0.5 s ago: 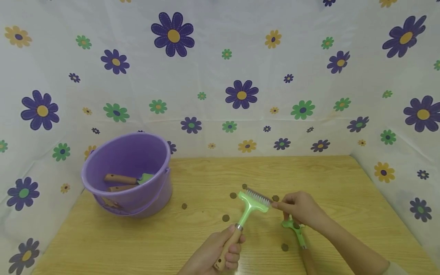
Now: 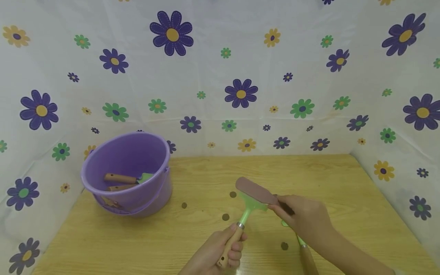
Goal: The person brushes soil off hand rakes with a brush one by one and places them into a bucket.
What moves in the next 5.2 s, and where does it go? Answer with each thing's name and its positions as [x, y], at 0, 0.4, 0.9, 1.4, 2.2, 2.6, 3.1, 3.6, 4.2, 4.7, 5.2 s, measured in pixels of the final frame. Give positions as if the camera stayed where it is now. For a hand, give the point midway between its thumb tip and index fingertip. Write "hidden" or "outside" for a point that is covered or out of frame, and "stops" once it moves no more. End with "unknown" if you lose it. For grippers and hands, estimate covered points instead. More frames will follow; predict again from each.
mauve scrub brush: [267, 197] [259, 215] [257, 221] [262, 213] [268, 200] [269, 201] [270, 202] [273, 200] [272, 198] [259, 217] [262, 215]
right hand: [262, 198] [258, 214] [255, 218] [259, 213] [267, 205] [265, 206] [268, 209] [268, 204] [269, 202] [256, 218] [259, 213]

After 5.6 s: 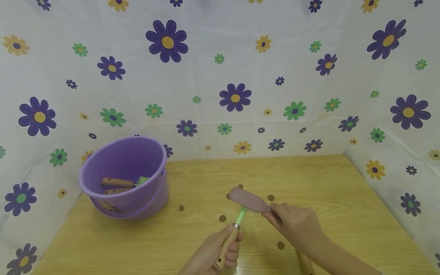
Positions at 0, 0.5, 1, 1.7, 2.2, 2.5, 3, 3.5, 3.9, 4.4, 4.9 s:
green hand rake with wooden handle: [239, 222] [238, 224] [241, 225] [223, 213] [196, 194] [175, 179] [138, 165] [140, 178] stops
mauve scrub brush: [260, 205] [265, 201] [266, 204] [267, 206] [275, 205] [280, 203] [288, 203] [289, 202] [290, 203] [296, 199] [303, 193]
left hand: [230, 225] [230, 226] [232, 228] [217, 219] [190, 200] [165, 186] [127, 175] [131, 181] [136, 182] [141, 172] [151, 157]
right hand: [258, 206] [259, 205] [266, 211] [265, 212] [271, 210] [274, 208] [283, 210] [284, 209] [284, 208] [290, 205] [296, 200]

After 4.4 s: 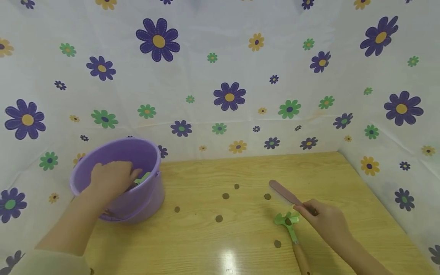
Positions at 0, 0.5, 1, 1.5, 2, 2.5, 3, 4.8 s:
mauve scrub brush: [292, 198] [299, 192] [301, 191] [305, 193] [308, 193] [314, 194] [315, 196] [309, 197]
left hand: [134, 174] [144, 159] [166, 175] [211, 200] [247, 225] [280, 243] [292, 250] [279, 241]
right hand: [286, 204] [292, 198] [294, 198] [299, 200] [300, 198] [305, 199] [307, 201] [303, 204]

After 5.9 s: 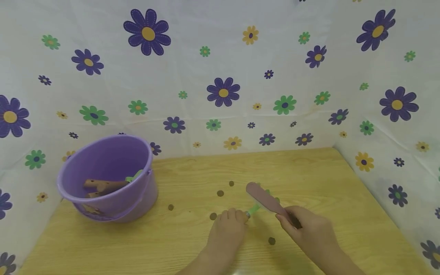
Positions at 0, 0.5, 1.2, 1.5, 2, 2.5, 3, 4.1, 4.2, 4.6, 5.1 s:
mauve scrub brush: [272, 204] [253, 207] [253, 204] [250, 205] [244, 205] [243, 198] [248, 196] [246, 214] stops
green hand rake with wooden handle: [250, 212] [235, 211] [229, 210] [227, 210] [224, 212] [224, 219] [224, 218] [224, 217] [225, 216] [224, 217] [228, 219]
left hand: [233, 218] [222, 212] [215, 213] [211, 212] [207, 215] [205, 223] [206, 220] [208, 216] [209, 216] [207, 215] [210, 219]
right hand: [271, 211] [251, 212] [251, 207] [248, 203] [244, 203] [243, 196] [247, 198] [244, 217] [246, 216] [249, 210] [248, 210]

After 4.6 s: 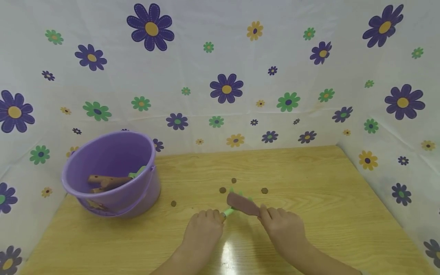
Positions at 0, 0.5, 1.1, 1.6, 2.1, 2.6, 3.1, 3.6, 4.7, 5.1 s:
mauve scrub brush: [252, 209] [250, 210] [241, 202] [241, 196] [248, 209] [250, 212] [254, 211] [252, 210] [250, 205] [245, 214]
green hand rake with wooden handle: [227, 213] [230, 216] [239, 224] [237, 223] [230, 215] stops
left hand: [210, 211] [212, 215] [219, 227] [219, 223] [212, 215] [213, 216] [214, 215] [212, 216] [212, 216] [216, 216]
right hand: [251, 206] [250, 207] [243, 201] [243, 197] [246, 214] [248, 216] [253, 215] [252, 208] [246, 208] [243, 218]

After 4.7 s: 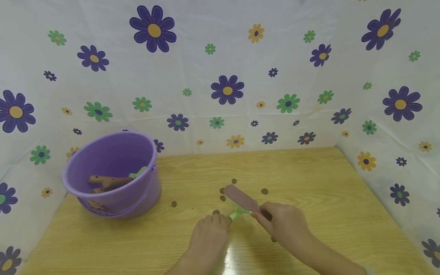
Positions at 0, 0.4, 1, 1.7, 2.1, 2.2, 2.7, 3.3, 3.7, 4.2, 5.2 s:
mauve scrub brush: [251, 205] [246, 214] [251, 212] [250, 211] [249, 211] [250, 210] [256, 198] [255, 207] [247, 218] [246, 225] [252, 210]
green hand rake with wooden handle: [232, 217] [231, 219] [233, 217] [231, 217] [231, 218] [231, 218] [236, 231] [237, 230] [228, 227] [227, 232] [230, 229]
left hand: [213, 217] [217, 217] [217, 218] [211, 216] [211, 218] [212, 219] [226, 236] [229, 231] [226, 227] [226, 231] [224, 234]
right hand: [247, 209] [244, 218] [251, 218] [248, 207] [250, 207] [251, 206] [255, 196] [253, 209] [246, 218] [245, 224] [252, 212]

